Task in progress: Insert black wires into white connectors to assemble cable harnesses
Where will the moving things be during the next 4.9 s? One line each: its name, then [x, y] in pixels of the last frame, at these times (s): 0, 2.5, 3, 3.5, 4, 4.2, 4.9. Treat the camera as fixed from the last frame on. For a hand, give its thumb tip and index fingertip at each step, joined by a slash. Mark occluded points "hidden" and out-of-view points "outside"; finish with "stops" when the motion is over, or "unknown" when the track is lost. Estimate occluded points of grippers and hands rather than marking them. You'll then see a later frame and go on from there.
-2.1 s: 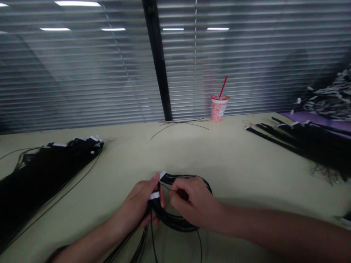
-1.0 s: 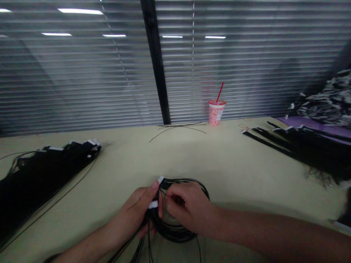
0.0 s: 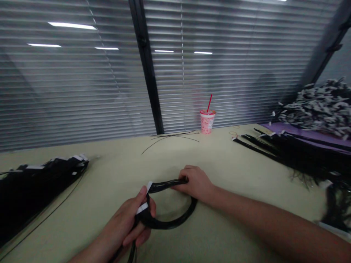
black wire harness with white connectors: [162, 216] [158, 187] [165, 230] [160, 240] [160, 237] [161, 239] [163, 250]
right hand: [174, 187]/[182, 183] [200, 133]/[197, 135] [174, 175]/[172, 176] [170, 217]/[175, 224] [169, 215]/[172, 222] [169, 214]/[172, 222] [166, 215]/[170, 224]

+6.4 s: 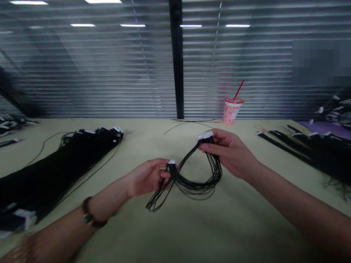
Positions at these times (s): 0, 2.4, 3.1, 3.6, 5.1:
black wire harness with white connectors: [186, 179] hidden hidden [51, 164] [51, 164]
black wire harness with white connectors: hidden hidden [231, 140] [215, 169] [143, 110]
left hand: [170, 159]/[177, 165] [192, 129]/[191, 130] [208, 97]/[211, 105] [214, 114]/[214, 121] [77, 48]/[83, 53]

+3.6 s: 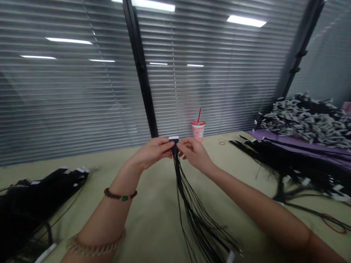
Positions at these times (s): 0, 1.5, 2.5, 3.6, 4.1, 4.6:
black wire harness with white connectors: [185, 190] [113, 151] [145, 168] [160, 164] [160, 173] [168, 172]
left hand: [177, 143]/[179, 148] [45, 111]/[51, 114] [122, 128]/[127, 128] [141, 130]/[148, 136] [140, 126]/[152, 132] [158, 125]/[168, 136]
right hand: [176, 146]/[180, 147] [178, 166]/[176, 167] unknown

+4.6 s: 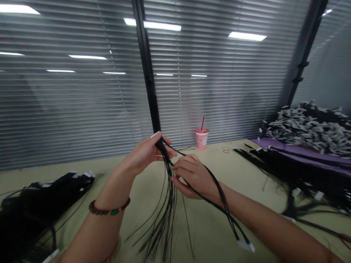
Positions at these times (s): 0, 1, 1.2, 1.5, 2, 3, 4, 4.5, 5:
black wire harness with white connectors: [171, 179] [180, 177] [180, 177] [181, 178] [176, 172] [160, 180] [157, 168] [160, 174] [157, 170]
left hand: [163, 133]/[172, 144] [175, 136]/[182, 146] [173, 139]/[178, 147] [173, 142]/[175, 149] [167, 138]/[171, 144] [164, 137]/[165, 142] [148, 129]/[151, 124] [164, 139]/[162, 127] [159, 141]/[154, 125]
right hand: [174, 180]/[176, 179] [180, 163]/[179, 165] [179, 163]/[180, 167] [176, 163]/[176, 165] [177, 166]/[174, 163] [162, 159]/[166, 145] [172, 181]/[168, 181] [164, 179]/[162, 168] [164, 180]/[167, 184]

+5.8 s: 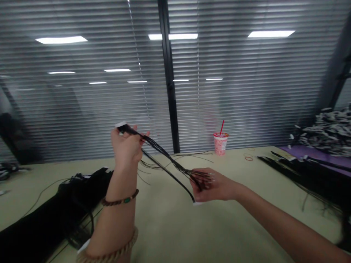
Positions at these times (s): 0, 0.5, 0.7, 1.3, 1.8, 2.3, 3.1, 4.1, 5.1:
black wire harness with white connectors: [162, 155] [149, 150] [157, 158] [161, 162] [172, 180] [193, 176] [193, 184] [211, 182] [205, 174]
left hand: [145, 135]/[127, 126] [140, 137]/[124, 123] [149, 139]/[147, 135] [150, 139]/[149, 136] [172, 145]/[174, 137] [203, 167]/[212, 142] [200, 154]/[202, 154] [210, 145]/[213, 157] [203, 153]/[206, 149]
right hand: [196, 201]/[199, 189] [194, 197]/[197, 185] [194, 181]/[197, 177] [217, 169]/[207, 166] [198, 178]/[193, 179] [207, 151]/[207, 158] [209, 153]/[208, 164] [209, 147]/[206, 152] [213, 151]/[211, 156]

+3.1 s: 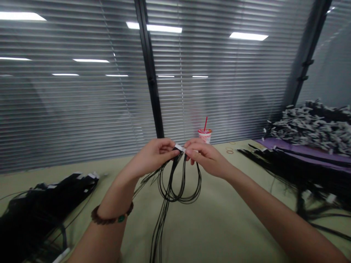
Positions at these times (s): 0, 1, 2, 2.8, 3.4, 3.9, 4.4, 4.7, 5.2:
black wire harness with white connectors: [173, 183] [191, 179] [187, 172] [194, 183] [190, 180] [182, 173] [179, 172] [177, 172] [180, 160]
left hand: [181, 152]/[183, 152] [189, 142]/[193, 154] [185, 151]/[188, 146] [207, 151]/[199, 157] [195, 146]/[189, 151] [178, 137]/[179, 143] [175, 135]/[177, 140] [171, 135]/[173, 139] [168, 135]/[171, 137]
right hand: [188, 151]/[188, 161] [189, 145]/[187, 150] [194, 148]/[192, 153] [194, 151]/[193, 156] [195, 140]/[197, 153] [194, 169]/[192, 164] [189, 168]/[188, 136] [190, 170]/[187, 165] [185, 169]/[193, 176]

